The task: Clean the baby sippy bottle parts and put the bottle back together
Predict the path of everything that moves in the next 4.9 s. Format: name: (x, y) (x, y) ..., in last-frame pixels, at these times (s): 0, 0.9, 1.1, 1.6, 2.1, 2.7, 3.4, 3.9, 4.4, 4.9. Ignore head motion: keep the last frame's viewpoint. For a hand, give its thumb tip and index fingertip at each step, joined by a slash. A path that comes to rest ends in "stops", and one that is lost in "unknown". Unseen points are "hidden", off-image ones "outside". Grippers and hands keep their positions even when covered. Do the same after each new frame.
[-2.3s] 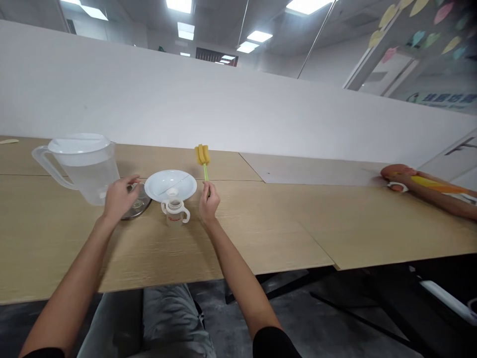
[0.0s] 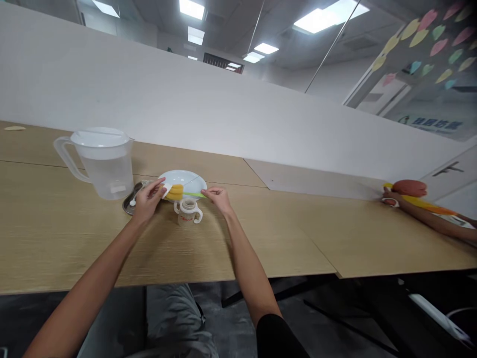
yellow sponge brush with green handle: (186, 194) (193, 175) (208, 174) (205, 175) (204, 176) (202, 176) (200, 177) (201, 177) (203, 175) (180, 189)
clear sippy bottle with white handles: (188, 211) (188, 211) (188, 211) (188, 211) (188, 211) (188, 211) (188, 216) (187, 214) (182, 207) (143, 187)
white screw collar ring: (163, 189) (152, 187) (147, 192) (148, 199) stops
left hand: (166, 187)/(164, 179) (158, 190)/(145, 171) (152, 194)/(140, 176) (151, 200)/(144, 182) unknown
right hand: (200, 189)/(203, 196) (208, 181)/(206, 185) (221, 180)/(217, 184) (217, 181)/(215, 185) (218, 181)/(214, 185) (216, 181)/(212, 185) (215, 182)/(211, 186) (215, 182)/(212, 186) (217, 181)/(213, 185) (199, 187)/(201, 194)

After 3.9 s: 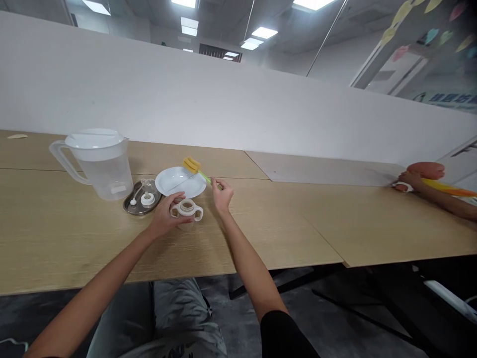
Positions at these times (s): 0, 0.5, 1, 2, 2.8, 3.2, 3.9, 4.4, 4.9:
yellow sponge brush with green handle: (200, 173) (201, 171) (178, 186) (179, 188) (207, 185) (206, 185) (207, 185) (205, 181) (203, 176)
clear sippy bottle with white handles: (186, 211) (180, 205) (141, 186) (146, 189) (164, 175) (185, 214) (181, 209) stops
left hand: (192, 220)/(185, 195) (188, 211)/(181, 194) (155, 187)/(144, 176) (155, 190)/(150, 178) (176, 180)/(164, 165) (194, 219)/(187, 203) (189, 214)/(175, 191) (145, 187)/(144, 191) (150, 186)/(144, 196)
right hand: (213, 177)/(210, 182) (215, 176)/(212, 180) (196, 183)/(199, 190) (202, 181)/(204, 186) (213, 192)/(211, 195) (211, 193)/(210, 196) (211, 194)/(210, 197) (191, 178)/(188, 176) (188, 179)/(187, 182)

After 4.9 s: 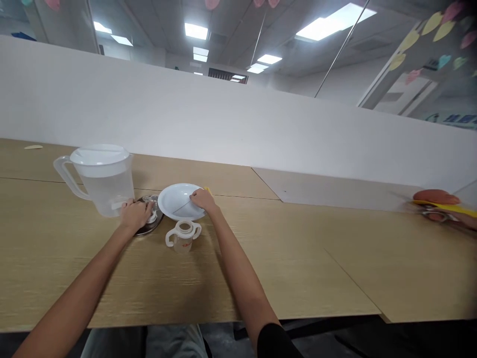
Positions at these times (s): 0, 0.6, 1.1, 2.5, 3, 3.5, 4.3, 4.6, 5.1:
clear nipple with weighted straw: hidden (143, 193) (145, 189) (170, 207) stops
thin wire straw brush: (184, 205) (186, 198) (197, 165) (174, 176) (168, 184) (172, 182) (166, 190) (171, 189) (167, 207)
left hand: (152, 202)/(146, 211) (141, 201)/(142, 204) (148, 192)/(143, 192) (171, 210)/(169, 206) (172, 210)/(174, 211) stops
right hand: (193, 195)/(191, 198) (189, 191)/(187, 195) (193, 173)/(189, 173) (178, 190)/(171, 191) (178, 195)/(170, 198) (177, 195)/(170, 199) (176, 194)/(168, 199) (180, 193)/(171, 197) (185, 203)/(174, 207)

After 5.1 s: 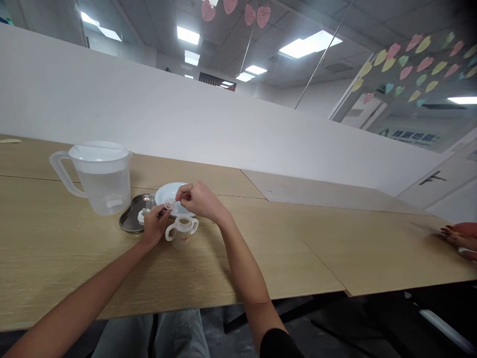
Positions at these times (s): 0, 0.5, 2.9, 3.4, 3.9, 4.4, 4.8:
left hand: (170, 208)/(170, 207) (170, 210)/(171, 209) (170, 210)/(170, 215) (169, 209)/(168, 216) (170, 210)/(163, 220) (172, 211)/(168, 220) (174, 211)/(173, 217)
right hand: (186, 201)/(176, 204) (182, 204)/(174, 210) (172, 205)/(166, 207) (165, 200)/(168, 211) unknown

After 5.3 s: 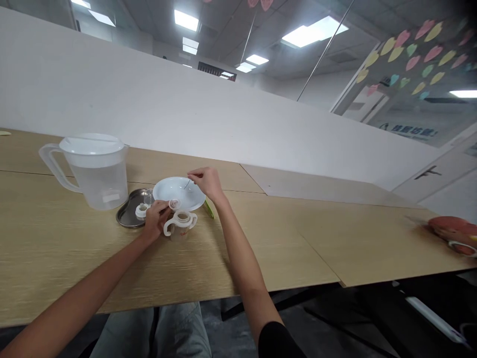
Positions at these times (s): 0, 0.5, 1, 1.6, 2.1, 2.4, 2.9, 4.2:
clear nipple with weighted straw: (173, 204) (174, 200) (172, 195) (182, 188) (183, 197) (181, 198) (179, 189) (175, 192)
thin wire straw brush: (187, 183) (174, 196) stops
left hand: (172, 206)/(175, 208) (175, 203)/(175, 203) (171, 201)/(173, 204) (165, 201)/(172, 196) (186, 222)/(186, 208) stops
right hand: (190, 175)/(186, 175) (204, 189)/(201, 185) (170, 202)/(167, 193) (180, 194)/(178, 183) (186, 203)/(180, 195) (183, 205)/(177, 197) (174, 193)/(173, 182) (169, 202)/(167, 193)

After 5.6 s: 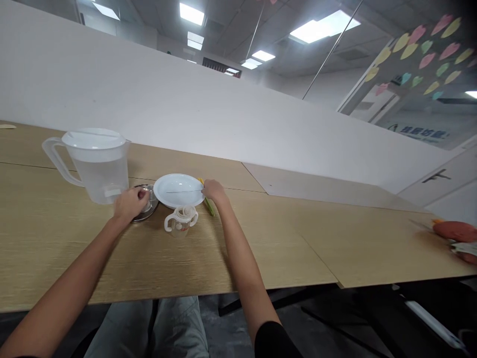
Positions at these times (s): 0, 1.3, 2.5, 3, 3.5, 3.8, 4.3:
white screw collar ring: (147, 206) (147, 200) (177, 193) (201, 185) (186, 203) (187, 206) (182, 209)
left hand: (148, 192)/(145, 197) (144, 191)/(142, 191) (164, 195)/(162, 191) (190, 217)/(185, 201) (185, 212)/(183, 203) (186, 214)/(184, 204) (189, 221)/(184, 202)
right hand: (205, 191)/(204, 188) (184, 193)/(188, 188) (169, 201)/(168, 194) (189, 190)/(188, 191) (190, 199)/(183, 200) (191, 202)/(185, 202) (190, 204)/(181, 203)

